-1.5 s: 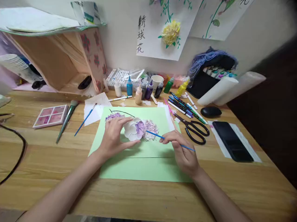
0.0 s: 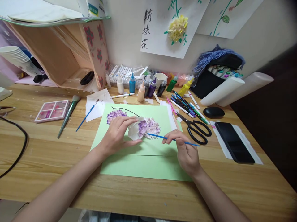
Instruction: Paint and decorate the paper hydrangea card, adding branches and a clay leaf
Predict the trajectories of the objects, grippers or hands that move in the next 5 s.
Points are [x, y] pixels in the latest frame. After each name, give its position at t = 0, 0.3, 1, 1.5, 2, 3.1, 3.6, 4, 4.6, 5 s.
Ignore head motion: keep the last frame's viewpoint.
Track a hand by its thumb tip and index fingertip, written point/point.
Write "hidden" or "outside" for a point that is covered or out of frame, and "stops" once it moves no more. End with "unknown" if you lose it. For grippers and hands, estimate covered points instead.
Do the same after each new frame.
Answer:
white flower-shaped paint palette: [137, 129] [137, 130] [135, 127] [135, 127] [135, 127] [137, 129] [138, 130] [140, 131] [132, 124] [132, 125]
thin blue paintbrush: [172, 139] [170, 141] [175, 134] [178, 136] [185, 136] [175, 141] [169, 145] [174, 146] [175, 130] [176, 131]
left hand: [140, 138]/[139, 120] [139, 138]/[140, 120] [138, 135]/[135, 117] [137, 136]/[136, 117] [138, 136]/[136, 117] [140, 137]/[137, 119] [141, 137]/[141, 121] [142, 138]/[143, 125] [136, 132]/[132, 115] [136, 133]/[131, 114]
right hand: [177, 137]/[167, 145] [176, 139]/[166, 146] [179, 132]/[170, 139] [180, 133]/[170, 139] [191, 135]/[177, 139] [180, 140]/[170, 146] [169, 149]/[162, 151] [174, 148]/[165, 150] [180, 128]/[170, 134] [180, 131]/[169, 135]

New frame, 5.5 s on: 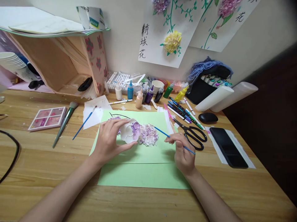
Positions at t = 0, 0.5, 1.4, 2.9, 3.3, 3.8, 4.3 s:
white flower-shaped paint palette: [130, 131] [124, 124] [135, 132] [139, 137] [138, 138] [135, 132] [136, 132]
thin blue paintbrush: [173, 139] [183, 138] [192, 146] [176, 147] [170, 151] [183, 145] [188, 148]
left hand: [134, 140]/[130, 122] [128, 130]/[120, 114] [138, 142]/[131, 123] [138, 148]/[141, 131] [138, 148]/[141, 133] [136, 143]/[136, 126] [136, 142]/[136, 126]
right hand: [176, 140]/[166, 143] [197, 136]/[182, 142] [207, 142]/[189, 151] [189, 142]/[172, 151] [180, 150]/[167, 157] [191, 143]/[180, 151] [194, 143]/[182, 152]

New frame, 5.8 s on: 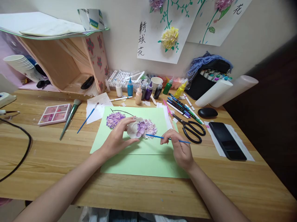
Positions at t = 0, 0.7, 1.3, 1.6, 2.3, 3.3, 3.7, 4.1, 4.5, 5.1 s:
white flower-shaped paint palette: [136, 128] [136, 128] [130, 121] [131, 122] [132, 123] [132, 123] [133, 124] [135, 126] [137, 128] [138, 129]
thin blue paintbrush: [166, 138] [165, 139] [174, 135] [174, 135] [174, 136] [177, 136] [178, 137] [168, 137] stops
left hand: [138, 139]/[136, 121] [137, 139]/[137, 122] [133, 131]/[130, 115] [134, 131]/[131, 116] [135, 132]/[132, 117] [135, 132]/[132, 117] [136, 134]/[133, 118] [138, 137]/[135, 120] [138, 138]/[137, 121] [137, 138]/[142, 128]
right hand: [173, 135]/[164, 143] [171, 136]/[162, 144] [179, 132]/[171, 141] [179, 133]/[171, 141] [181, 133]/[172, 141] [183, 132]/[174, 142] [183, 136]/[174, 142] [174, 140]/[168, 143] [172, 140]/[166, 145] [174, 136]/[168, 143]

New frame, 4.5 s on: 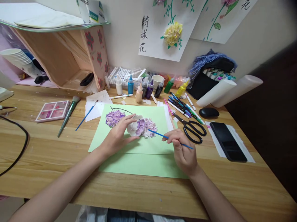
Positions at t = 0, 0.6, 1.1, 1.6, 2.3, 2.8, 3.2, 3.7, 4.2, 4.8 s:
white flower-shaped paint palette: [136, 126] [138, 128] [137, 127] [137, 127] [129, 119] [132, 122] [133, 123] [137, 127] stops
thin blue paintbrush: [169, 138] [168, 138] [168, 139] [169, 137] [171, 140] [175, 141] [174, 139] [170, 138] [173, 134] [170, 137]
left hand: [138, 136]/[137, 120] [136, 137]/[142, 127] [137, 137]/[139, 124] [137, 138]/[138, 121] [133, 129]/[128, 111] [136, 134]/[132, 115] [137, 135]/[132, 116] [139, 139]/[134, 116] [139, 139]/[135, 117] [138, 140]/[138, 121]
right hand: [173, 140]/[167, 144] [175, 135]/[169, 143] [175, 136]/[168, 143] [176, 134]/[169, 143] [176, 140]/[169, 149] [180, 138]/[172, 148] [181, 138]/[172, 146] [177, 139]/[167, 144] [184, 132]/[173, 139] [177, 140]/[168, 144]

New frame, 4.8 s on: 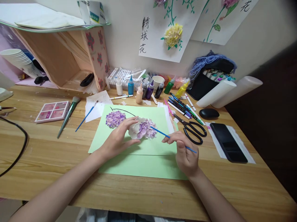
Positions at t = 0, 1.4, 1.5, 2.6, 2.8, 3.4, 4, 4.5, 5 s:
white flower-shaped paint palette: [138, 129] [130, 119] [130, 120] [130, 120] [130, 120] [134, 124] [136, 127] [137, 128] [138, 130]
thin blue paintbrush: [171, 138] [171, 146] [169, 146] [172, 146] [169, 145] [174, 142] [170, 140] [170, 139] [172, 135]
left hand: [139, 140]/[139, 121] [134, 130]/[128, 113] [134, 130]/[128, 114] [134, 130]/[128, 113] [135, 130]/[129, 113] [137, 135]/[134, 117] [139, 139]/[137, 120] [138, 139]/[138, 122] [139, 140]/[139, 124]
right hand: [178, 141]/[168, 145] [176, 148]/[168, 153] [175, 149]/[167, 154] [175, 147]/[169, 153] [172, 147]/[168, 153] [184, 146]/[172, 146] [176, 143]/[167, 146] [179, 142]/[168, 145] [183, 135]/[172, 141]

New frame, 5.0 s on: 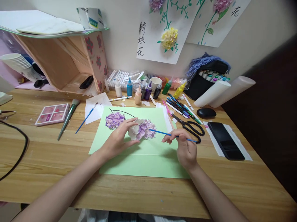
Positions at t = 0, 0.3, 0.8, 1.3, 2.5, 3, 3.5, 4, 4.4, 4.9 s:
thin blue paintbrush: [170, 134] [173, 137] [171, 140] [171, 141] [168, 141] stops
right hand: [181, 134]/[170, 140] [185, 138]/[172, 143] [181, 141]/[170, 146] [179, 143]/[168, 147] [176, 140]/[166, 147] [174, 141]/[166, 148] [172, 143]/[163, 148] [175, 138]/[167, 146] [175, 141]/[166, 148] [172, 141]/[164, 149]

